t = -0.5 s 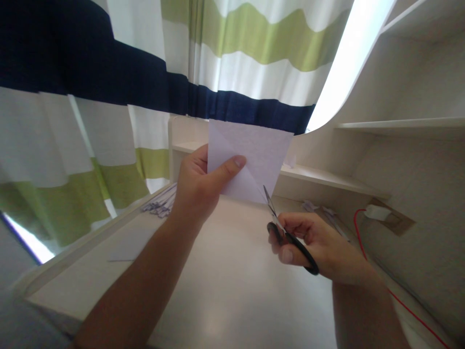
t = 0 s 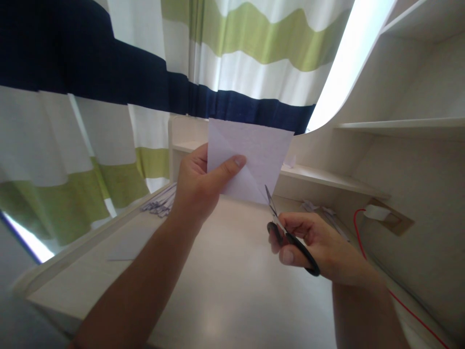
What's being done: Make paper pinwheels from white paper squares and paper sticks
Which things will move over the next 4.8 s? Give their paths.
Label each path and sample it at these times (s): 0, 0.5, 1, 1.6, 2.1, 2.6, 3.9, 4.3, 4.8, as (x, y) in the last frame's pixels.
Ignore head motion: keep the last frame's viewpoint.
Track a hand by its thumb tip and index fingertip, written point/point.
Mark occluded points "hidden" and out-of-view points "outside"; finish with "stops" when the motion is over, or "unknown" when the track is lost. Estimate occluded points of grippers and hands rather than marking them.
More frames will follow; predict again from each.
creased white paper square: (247, 161) (247, 160) (244, 161) (244, 164) (244, 165) (251, 172) stops
left hand: (251, 156)/(242, 151) (250, 156)/(243, 152) (248, 156)/(242, 152) (243, 158)/(240, 158) (243, 159)/(239, 162) (251, 165)/(248, 170) stops
right hand: (273, 258)/(277, 251) (274, 258)/(278, 250) (270, 252)/(281, 250) (266, 249)/(286, 248) (262, 244)/(283, 244) (261, 244)/(279, 241) (262, 239)/(284, 246) stops

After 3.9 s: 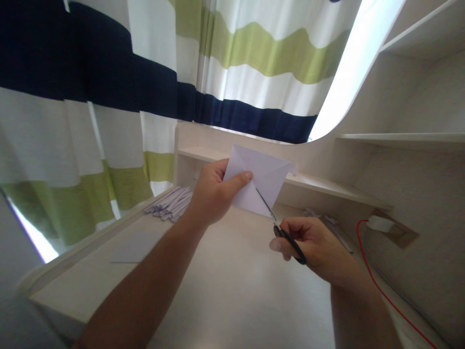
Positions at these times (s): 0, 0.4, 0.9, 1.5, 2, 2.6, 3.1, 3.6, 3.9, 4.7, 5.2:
creased white paper square: (256, 179) (258, 179) (258, 180) (259, 181) (255, 177) (284, 211) (291, 195) (275, 187) (255, 166) (252, 159) (245, 155)
black-handled scissors: (279, 226) (279, 226) (279, 226) (280, 226) (315, 212) (326, 197) (336, 198) (324, 193) (297, 210) (283, 223) (284, 219)
left hand: (255, 173)/(252, 177) (257, 174)/(254, 177) (257, 174)/(253, 177) (257, 175)/(255, 179) (254, 174)/(252, 176) (277, 210)/(272, 191) (286, 202)/(281, 203) (273, 189)/(266, 196) (255, 169)/(247, 178) (251, 163)/(243, 174) (243, 161)/(238, 169)
right hand: (265, 246)/(287, 254) (265, 245)/(285, 253) (265, 245)/(286, 254) (265, 246)/(287, 253) (294, 226)/(305, 232) (294, 205)/(304, 207) (301, 200)/(307, 197) (305, 196)/(297, 207) (283, 225)/(283, 227) (266, 241)/(285, 249) (271, 239)/(274, 234)

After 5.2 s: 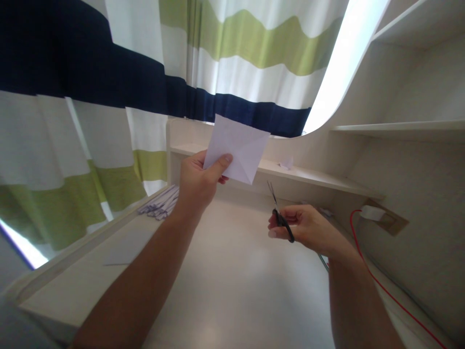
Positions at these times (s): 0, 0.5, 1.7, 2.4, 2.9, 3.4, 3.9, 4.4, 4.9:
creased white paper square: (236, 149) (234, 156) (221, 144) (239, 151) (245, 154) stops
black-handled scissors: (278, 212) (260, 226) (247, 240) (260, 208) (264, 210) stops
left hand: (234, 155)/(230, 164) (233, 158)/(229, 165) (218, 147)/(218, 157) (236, 155)/(230, 170) (243, 158)/(235, 173) stops
right hand: (266, 233)/(269, 228) (253, 237)/(265, 236) (239, 239)/(246, 244) (253, 229)/(255, 225) (257, 230)/(260, 227) (258, 228)/(260, 226) (258, 227)/(263, 226) (254, 225)/(266, 227) (252, 224)/(269, 228)

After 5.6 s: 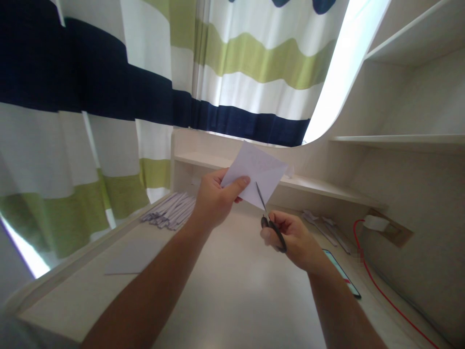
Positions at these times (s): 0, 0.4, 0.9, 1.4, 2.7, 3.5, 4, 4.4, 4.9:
creased white paper square: (254, 174) (254, 175) (253, 175) (254, 175) (259, 178) (254, 173) (273, 222) (278, 214) (279, 214)
black-handled scissors: (267, 217) (268, 217) (268, 217) (269, 217) (271, 217) (270, 220) (309, 202) stops
left hand: (251, 177)/(245, 190) (253, 178)/(245, 191) (248, 178)/(243, 189) (245, 179)/(244, 186) (249, 181)/(245, 191) (246, 179)/(244, 187) (259, 219)/(262, 222) (273, 209)/(270, 209) (277, 209)/(272, 204)
right hand: (255, 233)/(269, 237) (256, 234)/(271, 237) (255, 234)/(273, 238) (256, 232)/(273, 237) (259, 235)/(273, 237) (260, 238)/(274, 239) (279, 219)/(291, 206) (284, 207)/(296, 205) (281, 206)/(294, 205)

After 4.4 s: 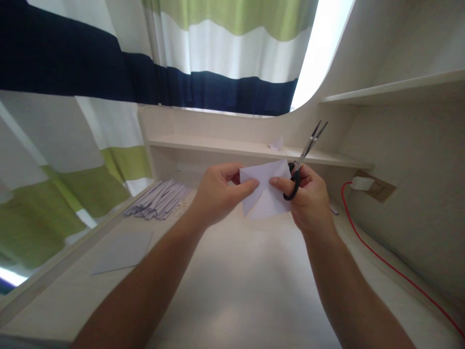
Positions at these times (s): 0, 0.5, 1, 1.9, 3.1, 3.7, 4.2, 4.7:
creased white paper square: (264, 188) (265, 188) (268, 182) (255, 176) (216, 142) (221, 142) (220, 146) (221, 138)
black-handled scissors: (298, 166) (298, 170) (302, 167) (295, 169) (253, 205) (255, 202) stops
left hand: (258, 182)/(255, 183) (262, 183)/(257, 178) (260, 180)/(255, 177) (253, 176)/(251, 176) (214, 143)/(212, 145) (218, 142)/(216, 149) (216, 155)/(212, 164) (221, 151)/(212, 166)
right hand: (270, 179)/(283, 175) (265, 179)/(281, 175) (272, 173)/(283, 171) (264, 179)/(278, 177) (238, 225)/(249, 223) (240, 224)/(251, 222) stops

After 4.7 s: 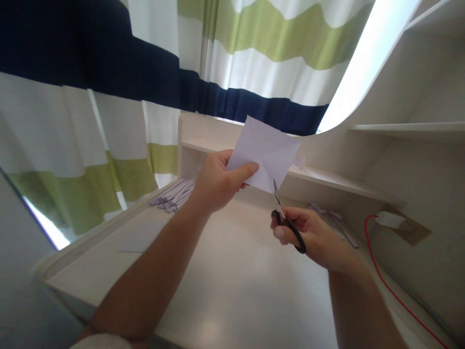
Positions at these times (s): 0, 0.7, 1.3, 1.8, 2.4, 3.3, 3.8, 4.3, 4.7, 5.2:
right hand: (267, 235)/(275, 234) (268, 234)/(275, 234) (266, 233)/(275, 234) (269, 231)/(276, 232) (267, 242)/(276, 237) (270, 234)/(279, 235) (269, 236)/(279, 235) (268, 233)/(284, 239) (269, 230)/(285, 241) (267, 231)/(280, 242)

